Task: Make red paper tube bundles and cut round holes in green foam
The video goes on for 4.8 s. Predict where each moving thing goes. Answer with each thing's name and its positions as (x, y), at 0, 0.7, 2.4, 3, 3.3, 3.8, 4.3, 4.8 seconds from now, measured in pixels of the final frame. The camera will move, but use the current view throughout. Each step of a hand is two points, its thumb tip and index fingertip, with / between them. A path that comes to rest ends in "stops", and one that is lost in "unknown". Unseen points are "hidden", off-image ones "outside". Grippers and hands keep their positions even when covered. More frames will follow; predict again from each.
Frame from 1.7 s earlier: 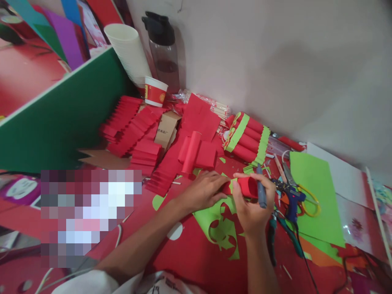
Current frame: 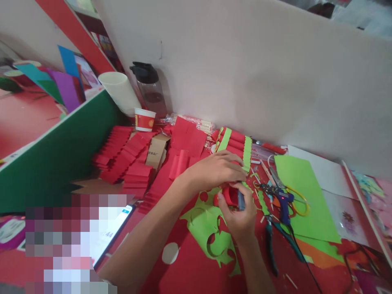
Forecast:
red paper tube with green band: (228, 196) (228, 194) (222, 188) (222, 188) (222, 188) (222, 190) stops
blue-gray marker pen: (241, 197) (203, 174) (212, 186) (208, 185) (209, 186) (207, 185) (207, 185) (207, 181)
left hand: (238, 180)/(243, 186) (214, 181)/(216, 176) (213, 188)/(219, 185) (208, 188)/(214, 187) (210, 188)/(216, 186) (208, 189)/(212, 187) (207, 191)/(210, 190) (206, 191)/(206, 191)
right hand: (222, 195)/(231, 185) (222, 201)/(232, 185) (223, 200)/(223, 191) (225, 199)/(226, 186) unknown

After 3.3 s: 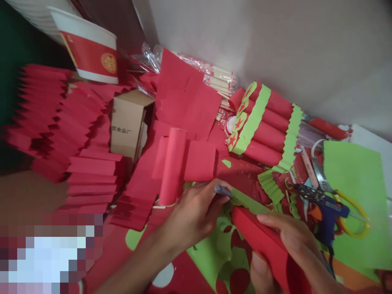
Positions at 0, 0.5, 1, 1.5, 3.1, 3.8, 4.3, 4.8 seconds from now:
red paper tube with green band: (266, 245) (270, 259) (268, 264) outside hidden hidden hidden hidden
blue-gray marker pen: (223, 192) (219, 189) (219, 191) (220, 185) hidden (226, 203) (242, 202) (285, 215)
left hand: (225, 198)/(234, 193) (220, 199)/(227, 194) (220, 203)/(224, 199) (219, 203)/(218, 201) (253, 249)/(259, 209) (211, 214)/(224, 199) (222, 213)/(237, 203) (243, 250)/(242, 242)

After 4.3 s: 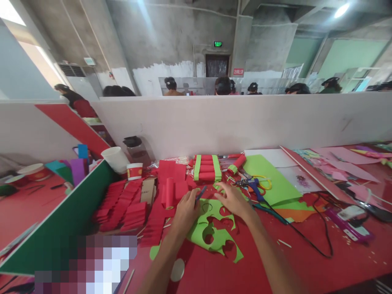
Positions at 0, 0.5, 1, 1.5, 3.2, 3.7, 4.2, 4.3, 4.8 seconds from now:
blue-gray marker pen: (202, 193) (219, 187) (216, 184) (239, 168) (227, 171) (227, 164) (228, 179) (228, 183) (220, 194)
green foam sheet with round holes: (214, 228) (214, 228) (214, 228) (219, 225) (219, 216) (219, 215) (210, 231) (210, 233) (206, 241)
left hand: (196, 203)/(200, 194) (205, 206)/(208, 208) (180, 190)/(186, 187) (206, 214)/(204, 207) (196, 210)/(202, 208) (197, 210)/(202, 208) (197, 212)/(199, 210) (199, 213)/(200, 209) (208, 208)/(210, 204)
right hand: (217, 194)/(214, 186) (223, 190)/(225, 189) (222, 189)/(219, 186) (240, 174)/(237, 184) (226, 172)/(231, 167) (227, 165)/(232, 165) unknown

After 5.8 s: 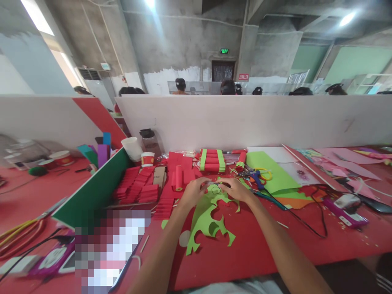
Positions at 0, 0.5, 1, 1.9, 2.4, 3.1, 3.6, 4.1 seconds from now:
blue-gray marker pen: (220, 184) (220, 185) (221, 174) (218, 178) stops
scissors with yellow and red handles: (261, 174) (261, 174) (261, 174) (261, 174) (261, 174) (259, 167) (257, 164) (264, 158)
left hand: (209, 184)/(213, 183) (205, 189)/(216, 180) (204, 190)/(210, 187) (198, 195)/(208, 192) (202, 195)/(207, 198) stops
right hand: (219, 186)/(214, 182) (215, 187)/(211, 185) (222, 174)/(220, 173) (215, 195)/(212, 184) (216, 201)/(212, 187) (250, 169)/(253, 166) (247, 167)/(249, 164) (256, 152)/(258, 148)

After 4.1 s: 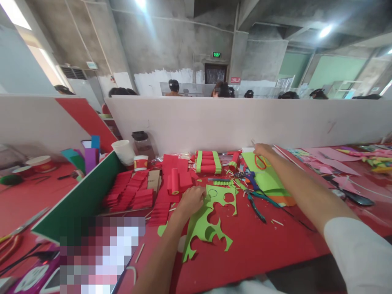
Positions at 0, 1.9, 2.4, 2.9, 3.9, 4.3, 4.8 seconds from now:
green foam sheet with round holes: (208, 218) (207, 218) (215, 206) (213, 198) (205, 168) (204, 164) (205, 165)
scissors with yellow and red handles: (258, 158) (236, 174) (234, 178) (233, 184) (223, 193) (216, 194) (214, 191)
left hand: (198, 197)/(204, 198) (212, 195)/(215, 187) (206, 175)/(204, 175) (202, 172)/(197, 170) (194, 169)/(193, 167) (194, 167)/(192, 167) (200, 167)/(197, 163)
right hand: (250, 153)/(252, 149) (237, 165)/(224, 168) (235, 174)/(228, 169) (235, 178)/(222, 189) (228, 188)/(220, 196) (212, 190)/(207, 196) (207, 187)/(204, 190)

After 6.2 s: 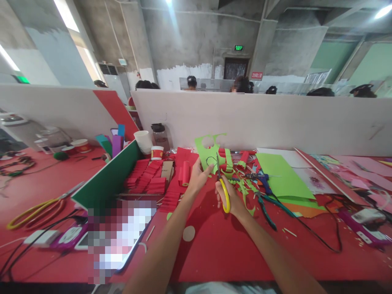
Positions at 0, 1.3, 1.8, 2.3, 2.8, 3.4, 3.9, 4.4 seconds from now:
right hand: (215, 185)/(214, 181) (214, 184)/(216, 184) (217, 184)/(218, 185) (217, 186)/(220, 189) (217, 185)/(219, 186) stops

